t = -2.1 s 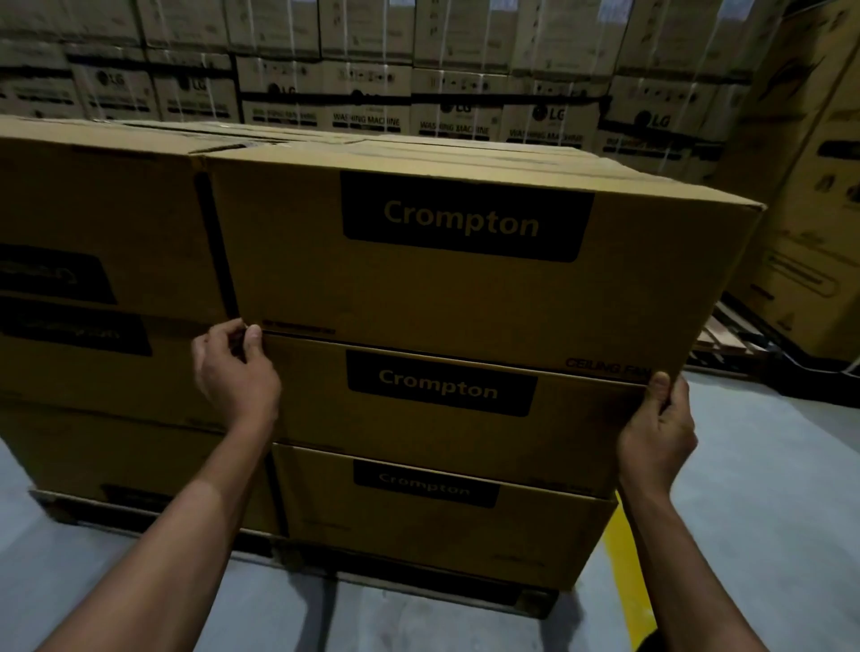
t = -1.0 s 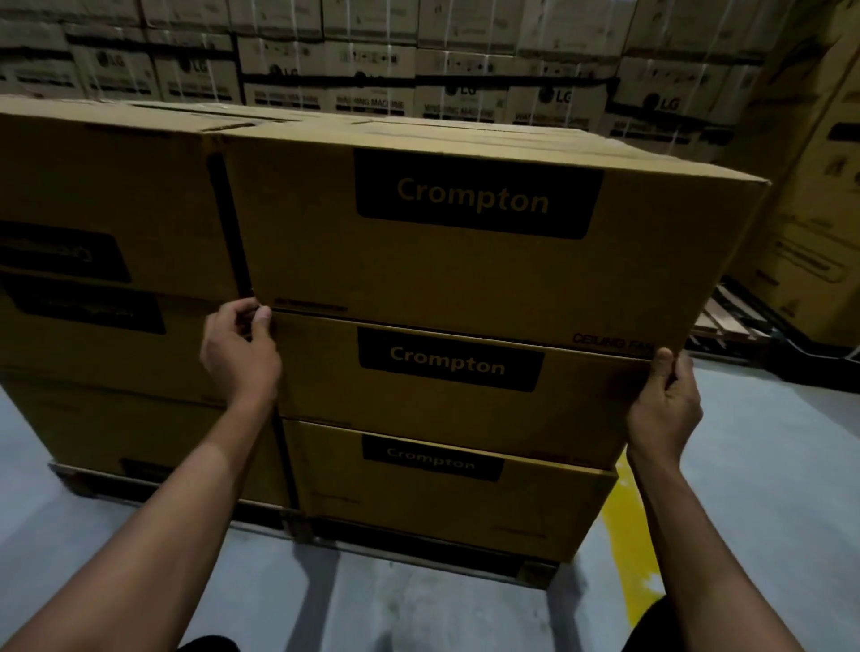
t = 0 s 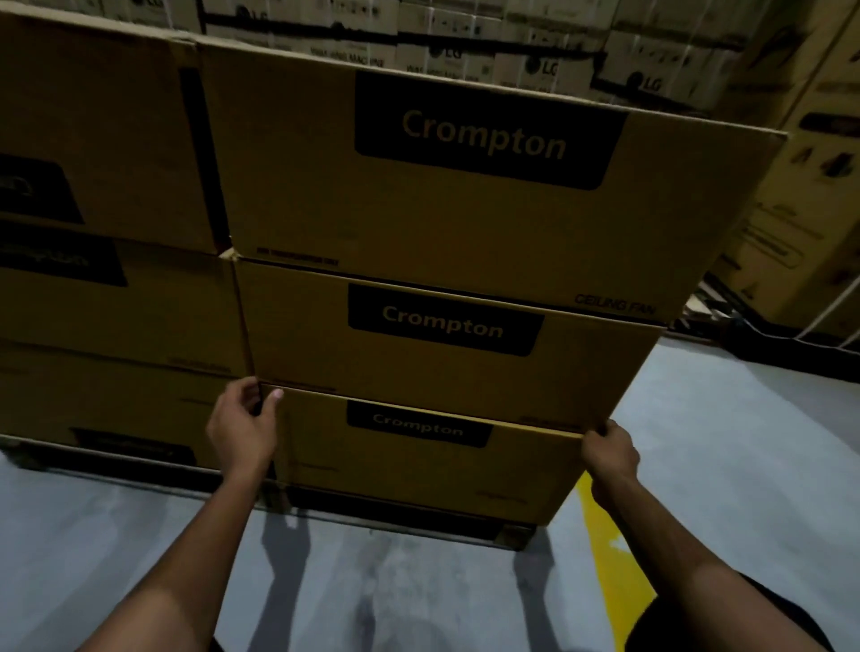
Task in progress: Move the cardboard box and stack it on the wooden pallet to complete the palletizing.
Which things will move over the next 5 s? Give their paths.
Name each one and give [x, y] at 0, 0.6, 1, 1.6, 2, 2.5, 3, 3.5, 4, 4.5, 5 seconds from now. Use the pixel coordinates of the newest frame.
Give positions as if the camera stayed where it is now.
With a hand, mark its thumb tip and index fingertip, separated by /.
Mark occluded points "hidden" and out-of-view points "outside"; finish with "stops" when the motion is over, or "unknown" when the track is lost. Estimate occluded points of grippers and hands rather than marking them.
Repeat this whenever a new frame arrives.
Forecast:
Crompton ceiling fan cardboard box: [441, 350] [443, 347] [445, 349] [444, 349] [442, 350] [443, 353] [295, 330] stops
left hand: [278, 393]/[258, 385] [277, 391]/[260, 384] [276, 389]/[261, 382] [274, 386]/[261, 383] [273, 387]/[260, 386] [274, 390]/[261, 386] [239, 420]/[231, 400] [138, 379]/[137, 372] [62, 360]/[37, 361] outside outside
right hand: [595, 438]/[591, 422] [603, 436]/[600, 430] [605, 436]/[607, 429] [594, 442]/[600, 430] [594, 440]/[601, 433] [594, 442]/[601, 437] [429, 442]/[435, 450] [283, 400]/[284, 414] [220, 401]/[246, 382] [187, 401]/[251, 361] [188, 385]/[254, 363]

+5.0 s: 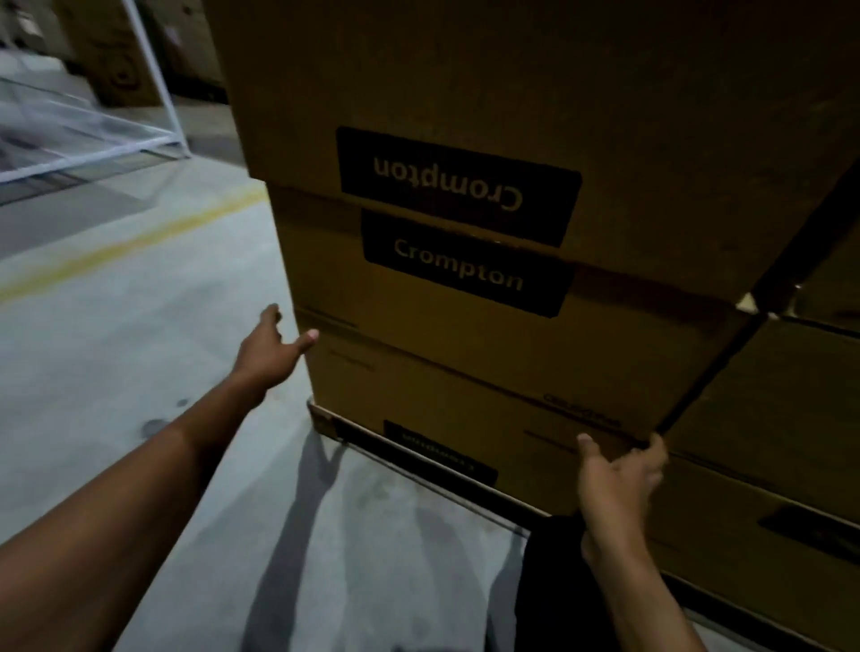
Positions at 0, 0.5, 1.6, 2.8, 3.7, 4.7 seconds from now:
Crompton ceiling fan cardboard box: [470, 312] [463, 299] [459, 293] stops
left hand: [316, 330]/[274, 306] [310, 317]/[297, 299] [301, 308]/[294, 300] stops
right hand: [582, 439]/[658, 426] [611, 451]/[657, 433] [624, 449]/[658, 432] [622, 455]/[657, 431] [651, 458]/[669, 428] [644, 455]/[667, 426]

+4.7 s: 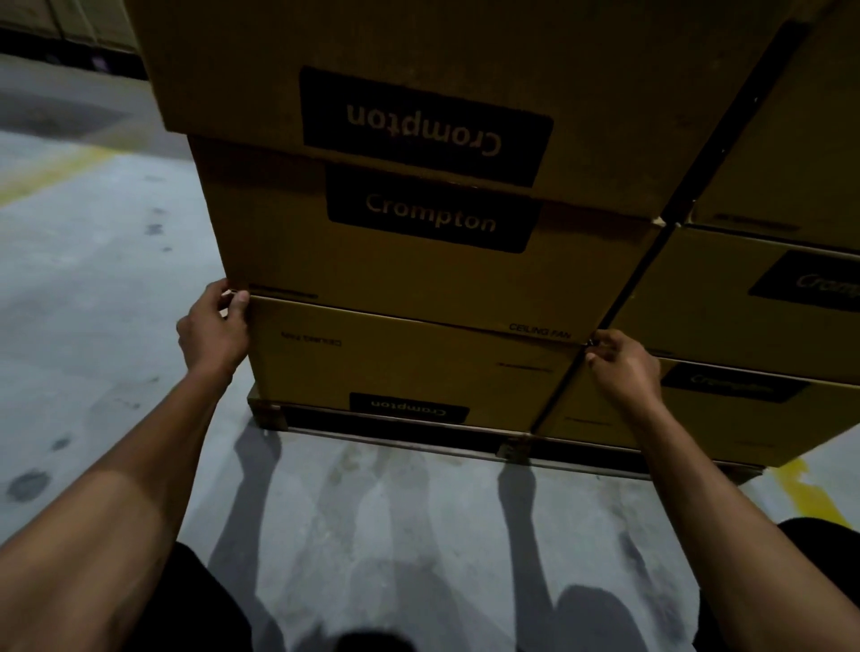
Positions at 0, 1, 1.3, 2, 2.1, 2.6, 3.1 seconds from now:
left hand: [241, 290]/[230, 281] [240, 293]/[226, 277] [241, 293]/[229, 278] [205, 190]/[173, 171] [191, 159]/[158, 138] [176, 124]/[172, 104] [193, 126]/[172, 103]
right hand: [592, 353]/[600, 328] [591, 337]/[593, 337] [592, 341]/[595, 336] [650, 214]/[688, 199] [658, 203]/[691, 184] [661, 201]/[667, 192] [664, 200]/[668, 191]

